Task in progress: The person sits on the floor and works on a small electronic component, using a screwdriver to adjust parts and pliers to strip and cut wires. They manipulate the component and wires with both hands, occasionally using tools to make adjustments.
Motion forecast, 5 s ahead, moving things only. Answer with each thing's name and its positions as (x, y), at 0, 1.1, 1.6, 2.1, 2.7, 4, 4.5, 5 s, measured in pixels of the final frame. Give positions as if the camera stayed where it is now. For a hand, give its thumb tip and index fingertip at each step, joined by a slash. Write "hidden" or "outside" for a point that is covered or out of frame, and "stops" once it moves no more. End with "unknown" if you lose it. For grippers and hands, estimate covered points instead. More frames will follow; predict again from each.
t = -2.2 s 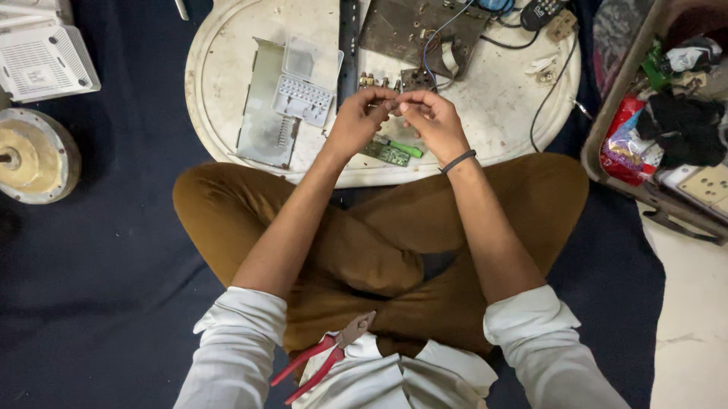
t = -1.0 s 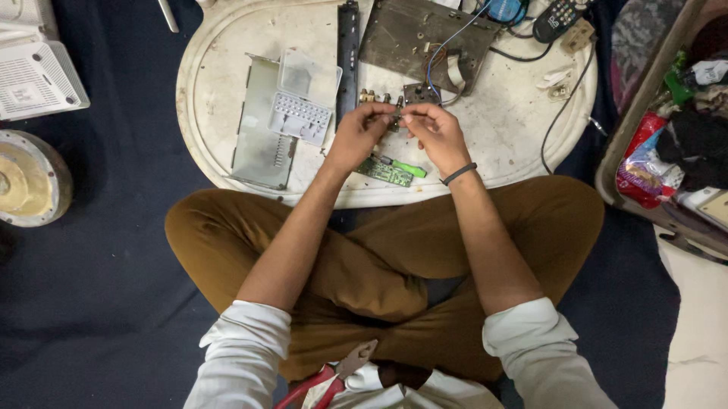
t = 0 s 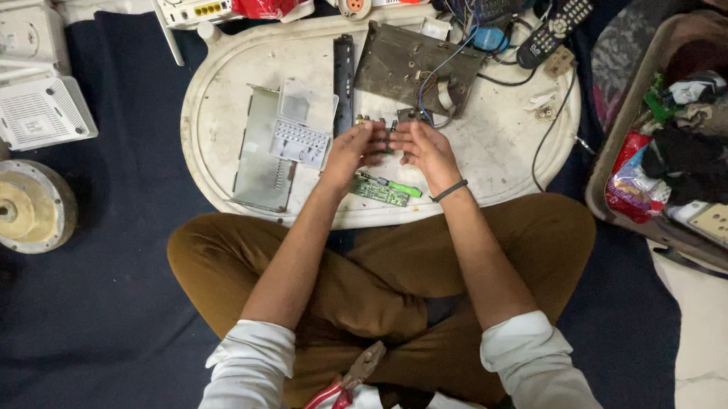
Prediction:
red-handled pliers: (346, 384) (346, 384) (346, 384) (346, 384) (346, 384) (346, 384) (346, 384) (398, 298)
left hand: (366, 128)/(380, 129) (338, 114)/(379, 122) (340, 113)/(377, 121) (341, 116)/(376, 122) (360, 141)/(378, 133) (388, 179)/(396, 178) (390, 183)/(397, 184) (379, 228)/(382, 220)
right hand: (416, 124)/(400, 130) (441, 109)/(394, 123) (437, 110)/(393, 123) (434, 117)/(393, 128) (402, 144)/(388, 141) (389, 182)/(384, 180) (388, 187)/(384, 183) (389, 232)/(387, 228)

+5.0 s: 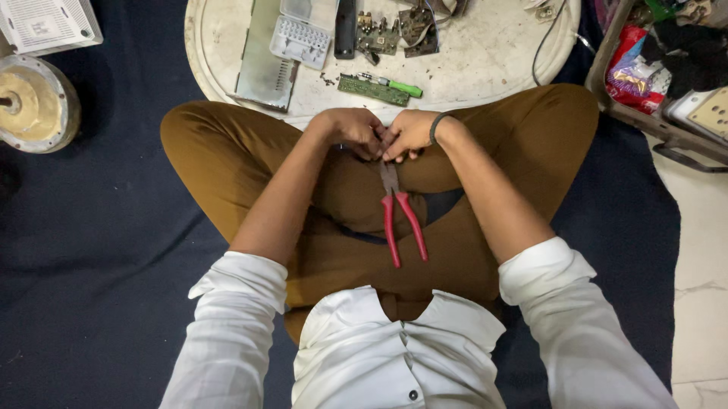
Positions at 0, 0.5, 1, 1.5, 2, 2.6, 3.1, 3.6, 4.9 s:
red-handled pliers: (395, 197) (393, 185) (392, 187) (391, 181) (389, 163) (381, 122) (375, 82) (372, 55) outside
left hand: (377, 155)/(381, 150) (379, 151)/(385, 144) (381, 144)/(383, 134) (382, 138)/(383, 136) (379, 111)/(389, 112) (381, 61)/(392, 78) (388, 66)/(392, 75) (382, 52)/(389, 60) (379, 34)/(388, 30)
right hand: (388, 158)/(386, 156) (387, 149)/(383, 144) (387, 141)/(384, 135) (387, 136)/(385, 132) (388, 112)/(385, 107) (393, 59)/(388, 55) (390, 46)/(389, 33) (391, 51)/(388, 44) (389, 51)/(391, 31)

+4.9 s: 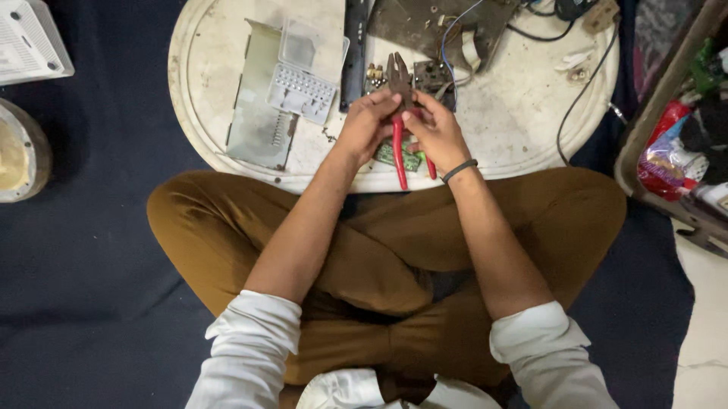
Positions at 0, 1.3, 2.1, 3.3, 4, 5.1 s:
red-handled pliers: (406, 114) (420, 104) (423, 82) (429, 88) (417, 88) (411, 85)
thin blue wire: (447, 32) (447, 32) (447, 32) (421, 27) (403, 10) (406, 14)
left hand: (394, 98)/(404, 93) (390, 87)/(407, 85) (412, 63)/(432, 77) (384, 74)/(390, 64) (365, 49)/(369, 43) (373, 57)/(374, 54)
right hand: (405, 116)/(407, 92) (406, 123)/(417, 77) (426, 86)/(430, 70) (417, 84)/(416, 83) (407, 83)/(404, 95) (401, 84)/(406, 93)

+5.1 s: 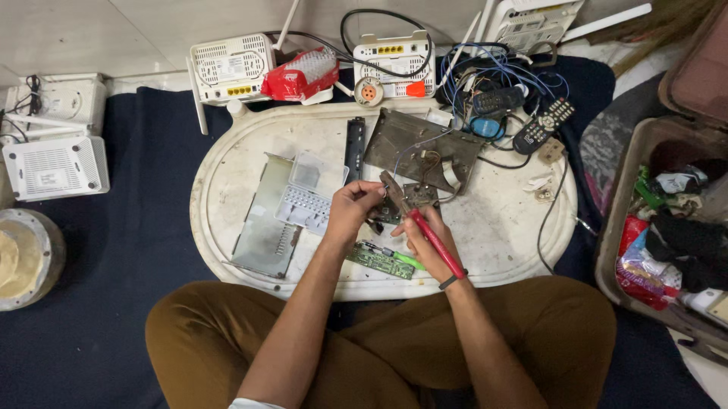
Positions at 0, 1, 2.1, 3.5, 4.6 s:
red-handled pliers: (415, 217) (387, 224) (398, 214) stops
left hand: (380, 192)/(381, 190) (360, 189)/(372, 179) (369, 189)/(372, 181) (364, 196)/(369, 179) (368, 197)/(375, 179)
right hand: (407, 218)/(410, 223) (403, 228)/(388, 220) (401, 244)/(404, 224) (410, 240)/(405, 215) (404, 234)/(409, 216)

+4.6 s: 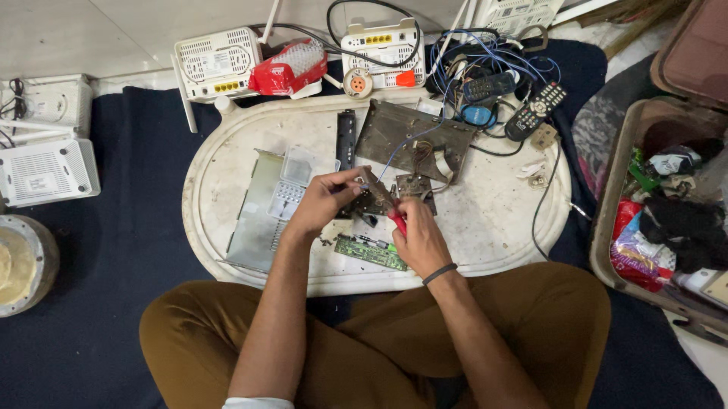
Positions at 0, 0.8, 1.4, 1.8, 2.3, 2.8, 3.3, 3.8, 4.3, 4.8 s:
red-handled pliers: (392, 210) (404, 205) (407, 204) (410, 203) (409, 205) (399, 204) (405, 204) (415, 198) (431, 200) (428, 196)
thin blue wire: (395, 153) (405, 159) (405, 161) (404, 162) (406, 162) (402, 157) (404, 151) stops
narrow green circuit board: (371, 252) (371, 252) (371, 252) (371, 252) (371, 252) (369, 255) (371, 267) stops
left hand: (360, 191)/(366, 172) (334, 160)/(359, 168) (359, 176)/(365, 171) (412, 215)/(399, 178) (433, 222)/(417, 206) (413, 213)/(404, 210) (365, 176)/(373, 165) (356, 170)/(366, 165) (376, 180)/(377, 172) (384, 188)/(390, 185)
right hand: (397, 227)/(401, 209) (398, 216)/(403, 211) (396, 212)/(400, 208) (402, 212)/(402, 214) (400, 209)/(401, 210) (391, 207)/(396, 212) (394, 211)/(392, 220) (407, 204)/(401, 203) (425, 208)/(432, 210) (434, 207)/(445, 197)

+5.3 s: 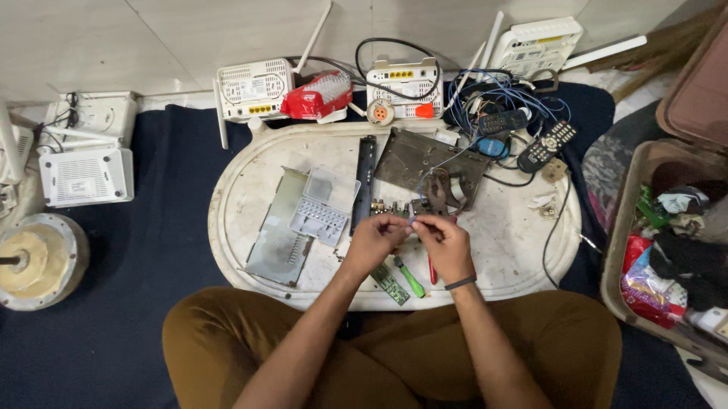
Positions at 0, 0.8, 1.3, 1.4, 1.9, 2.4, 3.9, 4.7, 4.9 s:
right hand: (415, 224)/(416, 217) (420, 221)/(418, 216) (422, 222)/(419, 218) (421, 221)/(420, 215) (425, 216)/(428, 211) (423, 217)/(427, 211) (428, 216)/(424, 214) (437, 212)/(432, 215) (431, 215)/(428, 214)

